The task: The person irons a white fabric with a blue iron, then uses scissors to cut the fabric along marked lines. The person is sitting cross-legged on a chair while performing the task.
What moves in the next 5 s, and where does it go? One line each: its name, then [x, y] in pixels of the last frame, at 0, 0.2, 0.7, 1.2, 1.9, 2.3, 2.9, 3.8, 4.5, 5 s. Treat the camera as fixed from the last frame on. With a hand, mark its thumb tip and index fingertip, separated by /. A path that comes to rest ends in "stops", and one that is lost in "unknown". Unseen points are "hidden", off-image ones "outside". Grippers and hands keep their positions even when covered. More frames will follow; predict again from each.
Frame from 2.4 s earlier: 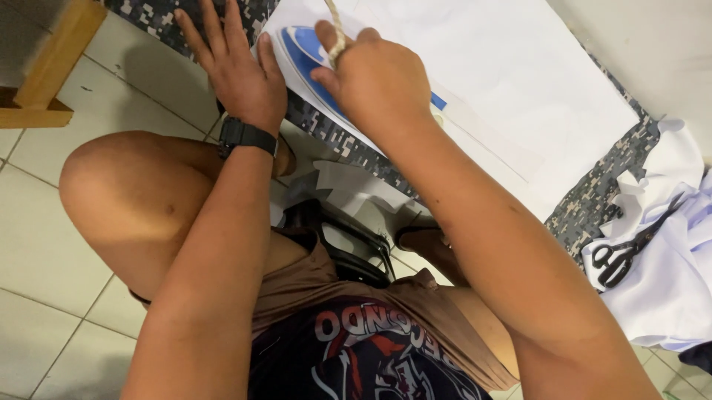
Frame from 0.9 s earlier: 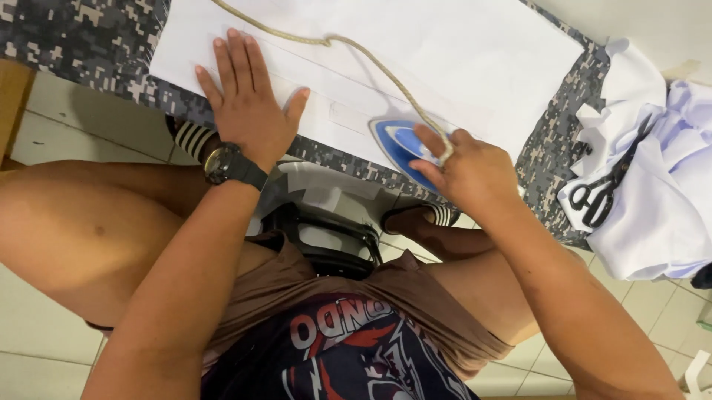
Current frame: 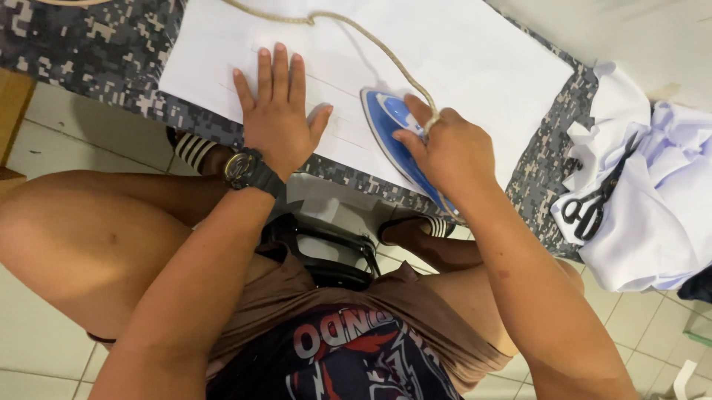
blue and white iron: [417, 144] [372, 121] [306, 67] [283, 54] [303, 71] [305, 56] [402, 106] [439, 118] [488, 164] [493, 156]
left hand: [331, 105]/[299, 56] [312, 90]/[279, 43] [244, 59]/[200, 22] [235, 61]/[200, 22] [236, 62]/[198, 22] [243, 61]/[197, 19] [323, 89]/[307, 40] [318, 87]/[316, 59] stops
right hand: [399, 133]/[409, 98] [355, 109]/[364, 72] [270, 44]/[281, 9] [254, 31]/outside [274, 50]/[283, 12] [269, 32]/[283, 1] [377, 93]/[393, 64] [407, 97]/[428, 103] [477, 141]/[493, 121] [486, 127]/[504, 111]

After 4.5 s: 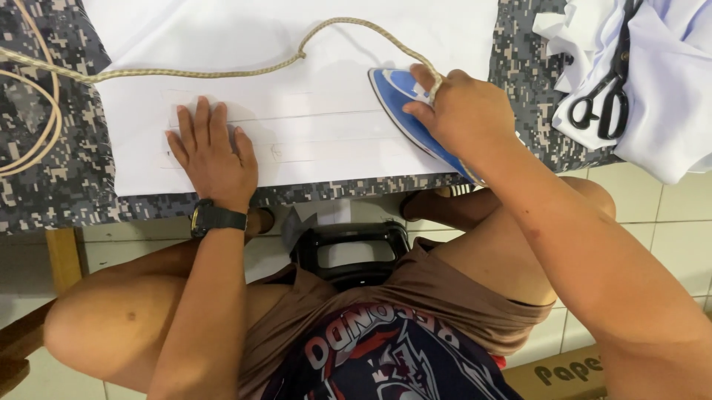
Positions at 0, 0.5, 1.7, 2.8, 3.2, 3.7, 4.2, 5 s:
blue and white iron: [434, 120] [437, 109] [486, 129] [457, 139] [459, 142] [480, 158] [552, 122] [495, 140]
left hand: [235, 130]/[222, 107] [237, 128]/[223, 106] [251, 133]/[228, 109] [396, 147]/[392, 108] [394, 140]/[389, 105] [380, 105]/[379, 92] [435, 110]/[430, 74] [408, 133]/[408, 109]
right hand: [407, 105]/[421, 72] [411, 84]/[429, 55] [472, 109]/[484, 77] [452, 100]/[468, 71] [450, 99]/[467, 70] [473, 117]/[484, 87] [564, 81]/[573, 53] [488, 112]/[500, 76]

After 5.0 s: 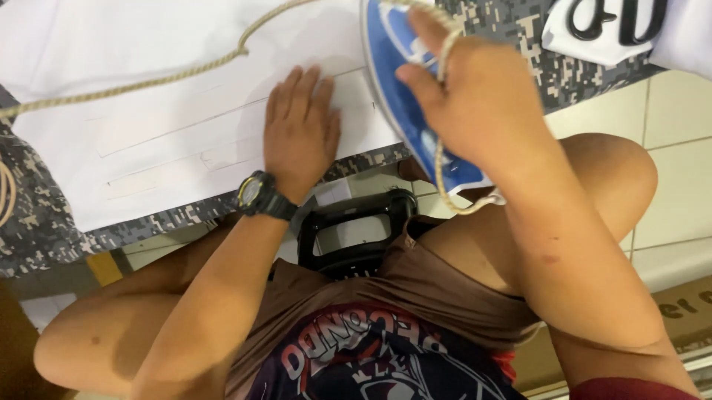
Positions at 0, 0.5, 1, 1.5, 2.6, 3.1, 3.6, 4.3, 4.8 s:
blue and white iron: [428, 100] [382, 84] [390, 100] [390, 71] [413, 150] [369, 146] [353, 90] [321, 166] [223, 142]
left hand: [337, 108]/[330, 78] [283, 117]/[279, 97] [229, 220]/[212, 246] [195, 207]/[191, 230] [218, 192]/[194, 148] [206, 150]/[151, 115] [195, 145]/[133, 118] [163, 145]/[97, 126] [136, 151]/[71, 142]
right hand: [405, 66]/[419, 8] [349, 30]/outside [363, 54]/[381, 11] [360, 15]/outside [397, 116]/[417, 69] [347, 104]/[368, 60] [322, 39]/outside [289, 134]/[300, 87] [179, 121]/[177, 73]

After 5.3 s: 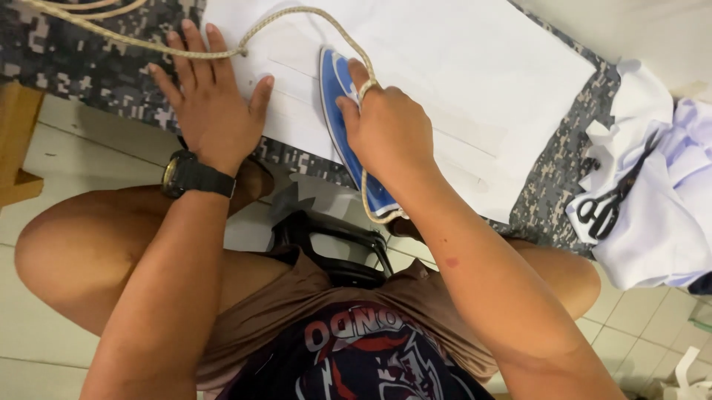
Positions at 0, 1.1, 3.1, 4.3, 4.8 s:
blue and white iron: [362, 133] [308, 112] hidden [361, 159] [327, 133]
left hand: [273, 78]/[210, 27] outside [160, 65]/[159, 78] [248, 109]/[242, 118] [232, 91]/[229, 76]
right hand: [344, 101]/[356, 64] [282, 70]/[291, 27] unknown

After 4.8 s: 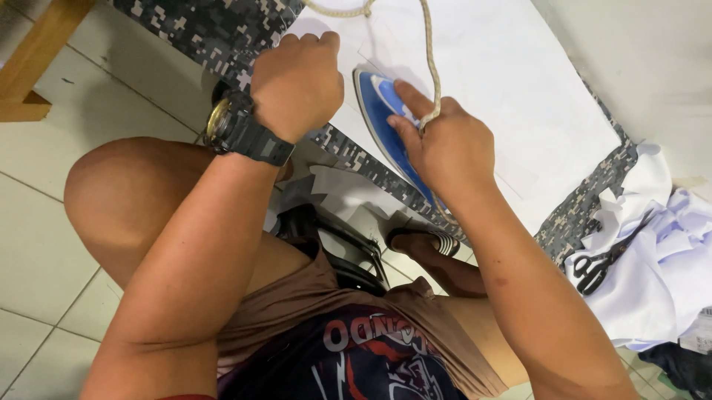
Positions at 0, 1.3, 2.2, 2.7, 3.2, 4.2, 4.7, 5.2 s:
blue and white iron: [409, 139] [384, 115] [481, 199] [455, 174] [494, 200] [533, 226] [360, 136] [254, 86]
left hand: [324, 74]/[324, 59] [305, 59]/[303, 52] [415, 129]/[396, 61] [400, 104]/[372, 42] [394, 102]/[380, 46] [403, 123]/[393, 71] outside outside
right hand: [395, 119]/[399, 84] [357, 100]/[359, 60] [477, 201]/[487, 164] [444, 174]/[452, 141] [500, 183]/[518, 156] [551, 201]/[560, 186] [361, 86]/[380, 50] outside

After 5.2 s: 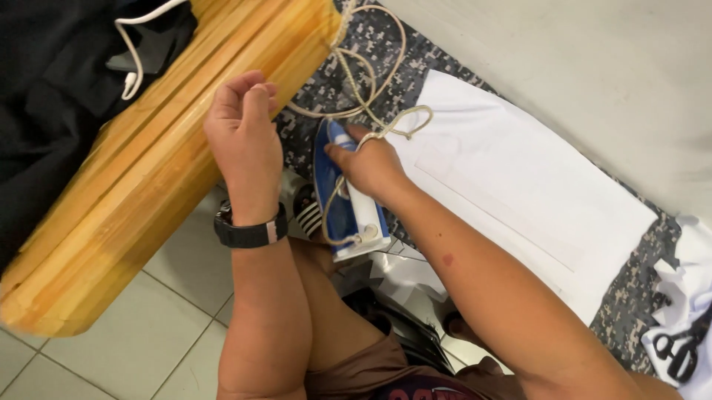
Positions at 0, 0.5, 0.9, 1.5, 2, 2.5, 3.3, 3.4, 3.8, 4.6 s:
blue and white iron: [348, 191] [335, 142] [338, 133] [343, 127] stops
black scissors: [686, 344] [686, 344] [686, 344] [686, 344] [686, 344] [686, 344] [686, 344] [696, 332] [694, 333] outside
left hand: [259, 88]/[269, 85] [265, 85]/[267, 76] [264, 77]/[266, 71] [280, 66]/[293, 61] [253, 45]/[271, 41] [376, 77]/[382, 70] [502, 267]/[513, 251] [499, 278]/[513, 259] [508, 294]/[518, 283] [553, 323]/[557, 315]
right hand: [328, 145]/[350, 127] [330, 98]/[370, 81] [342, 90]/[380, 103] [423, 86]/[421, 63] [380, 49]/[363, 21] [636, 232]/[631, 225] [649, 331]/[665, 330] [654, 334]/[668, 335] [660, 346]/[678, 346] outside

